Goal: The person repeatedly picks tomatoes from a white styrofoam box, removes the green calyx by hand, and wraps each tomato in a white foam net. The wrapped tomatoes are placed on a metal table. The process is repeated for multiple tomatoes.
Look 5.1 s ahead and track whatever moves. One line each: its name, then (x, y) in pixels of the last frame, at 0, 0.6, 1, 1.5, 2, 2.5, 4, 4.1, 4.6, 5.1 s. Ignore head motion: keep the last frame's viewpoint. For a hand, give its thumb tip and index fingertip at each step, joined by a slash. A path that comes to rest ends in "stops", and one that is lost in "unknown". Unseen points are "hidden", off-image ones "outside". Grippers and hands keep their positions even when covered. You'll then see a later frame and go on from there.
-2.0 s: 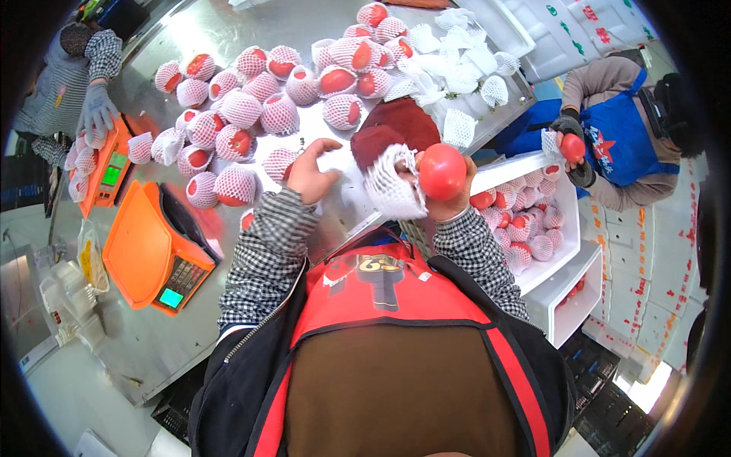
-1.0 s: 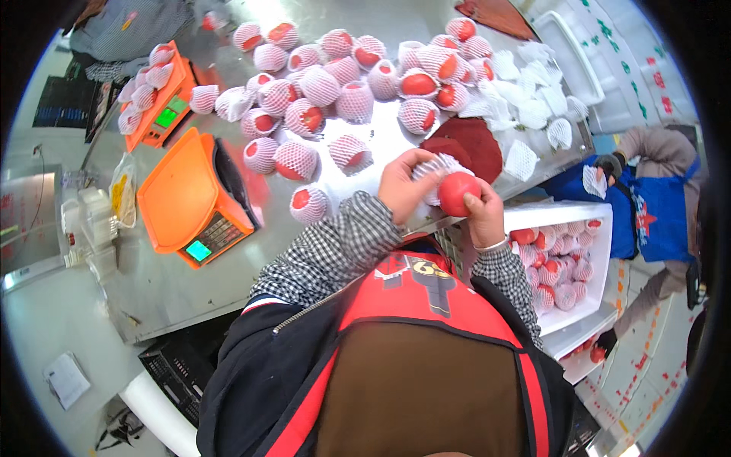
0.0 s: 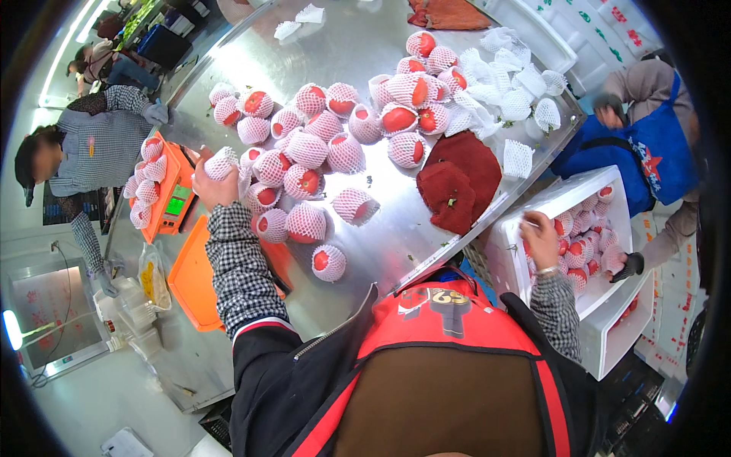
red tomato: (220, 165) (247, 166) (245, 168) stops
white foam net: (220, 165) (247, 166) (245, 168) stops
tomato in white foam net: (256, 104) (256, 104) (256, 104) (351, 114) (432, 182) (440, 210) (439, 198) (444, 197) (442, 209) (311, 158)
left hand: (234, 166)/(204, 159) (250, 180)/(235, 160) (262, 119)/(240, 105) (354, 150)/(339, 98) (433, 214)/(416, 157) (434, 232)/(425, 182) (437, 229)/(418, 180) (442, 228)/(423, 178) (453, 242)/(421, 186) (332, 172)/(303, 148)
right hand: (522, 224)/(523, 215) (509, 206)/(510, 195) (474, 181)/(472, 172) (409, 142)/(403, 114) (440, 192)/(437, 167) (446, 210)/(452, 201) (458, 182)/(431, 179) (466, 179)/(429, 178) (463, 196)/(434, 193) (490, 210)/(483, 205)

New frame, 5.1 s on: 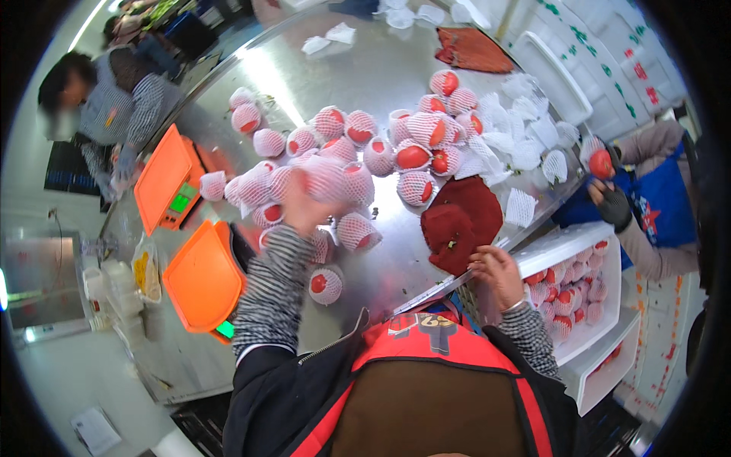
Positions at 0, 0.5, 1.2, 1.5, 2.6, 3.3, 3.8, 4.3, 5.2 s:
tomato in white foam net: (323, 183) (237, 160) stops
red tomato: (324, 284) (324, 284) (324, 284) (305, 270) (338, 275) (338, 275) (353, 279) (389, 279) (381, 292)
white foam net: (327, 284) (327, 284) (327, 284) (305, 270) (278, 251) (280, 275) (307, 283) (366, 297) (368, 308)
tomato in white foam net: (356, 232) (356, 232) (356, 232) (355, 232) (360, 212) (278, 149) (313, 166) stops
left hand: (342, 200)/(317, 171) (249, 160)/(226, 156) (345, 299)/(302, 270) (324, 269)/(270, 254) (291, 247)/(253, 230) (280, 284)/(277, 281) (304, 284)/(299, 279) (362, 278)/(361, 276) (362, 269)/(382, 270)
right hand: (488, 256)/(481, 250) (517, 320)/(526, 312) (466, 252)/(473, 229) (371, 249)/(366, 193) (357, 226)/(350, 196) (278, 169)/(269, 141) (361, 286)/(347, 264) (398, 271)/(382, 268) (379, 302)/(379, 268)

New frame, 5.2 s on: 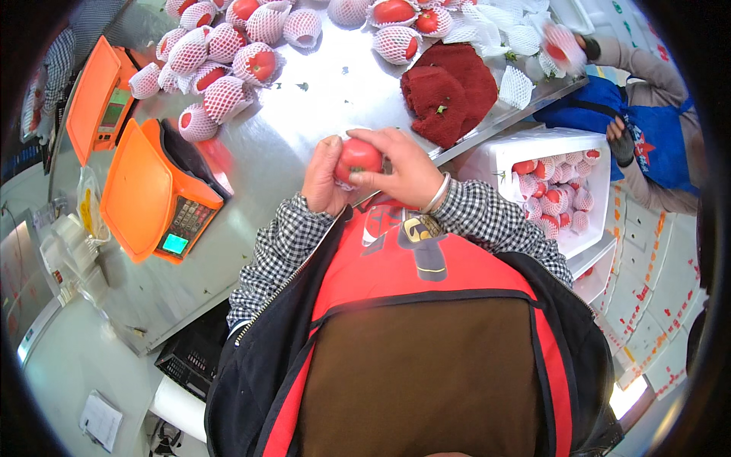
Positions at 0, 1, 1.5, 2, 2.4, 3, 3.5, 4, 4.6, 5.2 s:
red tomato: (358, 162) (364, 157) (364, 155) (362, 156) (365, 158) (365, 165) (366, 167) (375, 176) stops
white foam net: (344, 183) (361, 187) (362, 188) (340, 153) (358, 187) (357, 191) (357, 194) (360, 201) (363, 203) (365, 204)
left hand: (330, 138)/(356, 139) (336, 136)/(371, 144) (343, 137)/(372, 144) (343, 138)/(351, 143) (342, 138)/(368, 143) (355, 149)/(367, 153) (349, 145)/(374, 151) (359, 149)/(385, 159) stops
right hand: (357, 175)/(354, 132) (387, 166)/(395, 156) (386, 162)/(375, 149) (371, 180)/(370, 172) (392, 143)/(390, 129) (380, 146)/(382, 135) (394, 155)/(389, 142) (411, 147)/(412, 137) (381, 167)/(383, 158) (384, 167)/(382, 158)

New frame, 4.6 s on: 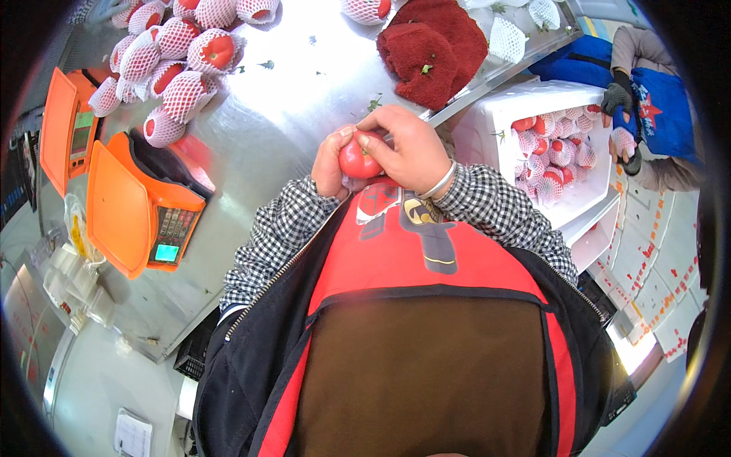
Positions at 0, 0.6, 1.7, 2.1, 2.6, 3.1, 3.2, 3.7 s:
red tomato: (361, 155) (360, 153) (384, 102) (372, 106) (334, 100) (304, 88) (300, 90) (292, 130)
white foam net: (350, 180) (353, 181) (354, 143) (310, 120) (309, 121) (283, 103) (293, 95) (291, 131)
left hand: (345, 125)/(373, 129) (340, 126)/(370, 130) (327, 107)/(361, 125) (278, 110)/(305, 97) (300, 111)/(307, 100) (287, 115)/(294, 107) (283, 116)/(293, 108) (254, 116)/(274, 110)
right hand: (365, 142)/(366, 131) (368, 141)/(365, 131) (392, 77)/(370, 85) (389, 90)/(356, 94) (354, 80)/(334, 80) (302, 113)/(313, 57) (294, 125)/(308, 61) (301, 127)/(293, 118)

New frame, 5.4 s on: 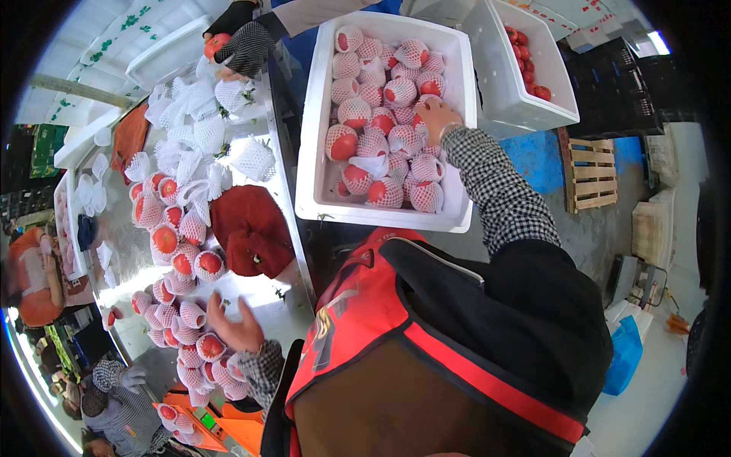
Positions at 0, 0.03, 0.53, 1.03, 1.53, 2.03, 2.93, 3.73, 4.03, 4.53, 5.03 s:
red tomato: (426, 112) (426, 111) (360, 184) (335, 205) (345, 214) (323, 237) (303, 211) (305, 254) (394, 142) hidden hidden
white foam net: (428, 107) (428, 107) (347, 158) (305, 190) (288, 264) (337, 297) (260, 290) (316, 304) (266, 288) (268, 272) (312, 276)
red tomato: hidden hidden hidden hidden hidden hidden hidden hidden hidden (429, 108) (402, 128)
white foam net: hidden hidden hidden hidden hidden hidden hidden hidden hidden (429, 108) (401, 128)
left hand: (238, 302)/(215, 295) (247, 288)/(224, 279) (348, 198)/(343, 180) (301, 216)/(301, 208) (253, 243)/(257, 240) (342, 258)/(302, 221) (221, 282)/(234, 266) (290, 266)/(290, 266) (236, 260)/(247, 263) (245, 247)/(246, 268) (317, 245)/(303, 243)
right hand: (418, 130)/(410, 102) (424, 134)/(415, 106) (365, 208)/(362, 162) (330, 246)/(333, 171) (374, 206)/(328, 190) (332, 209)/(321, 226) (312, 174)/(284, 209) (314, 259)/(280, 238) (420, 123)/(394, 123) (452, 96)/(448, 87) (398, 144)/(400, 108)

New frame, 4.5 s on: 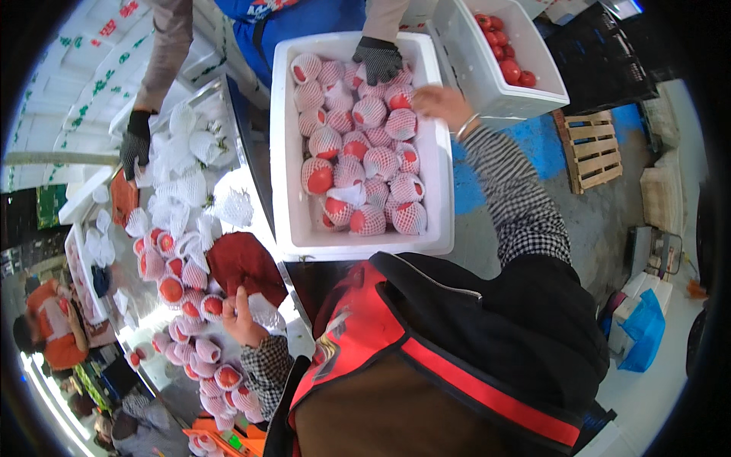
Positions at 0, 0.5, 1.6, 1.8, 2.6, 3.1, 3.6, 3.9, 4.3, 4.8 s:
white foam net: (264, 312) (301, 314) (276, 339) (300, 333) (318, 334) hidden hidden hidden hidden (310, 338)
red tomato: (401, 123) (375, 151) (299, 254) (298, 251) (281, 287) (278, 291) (284, 293) (288, 295) (289, 294) (280, 292)
white foam net: (401, 123) (374, 152) (257, 304) (284, 296) (315, 334) hidden hidden hidden hidden (308, 337)
left hand: (240, 292)/(244, 310) (302, 285)/(289, 285) (235, 305)/(244, 293) (268, 296)/(267, 288) (314, 285)/(264, 276) (310, 290)/(257, 277) (314, 294)/(265, 278) (320, 298)/(270, 278) (323, 298)/(275, 276) (309, 300)/(261, 281)
right hand: (421, 108)/(418, 97) (373, 168)/(370, 131) (311, 260)/(284, 227) (313, 259)/(288, 222) (296, 293)/(280, 287) (292, 295)/(274, 290) (293, 293)/(285, 291) (301, 294)/(291, 293) (296, 294)/(292, 289) (284, 268)/(269, 260)

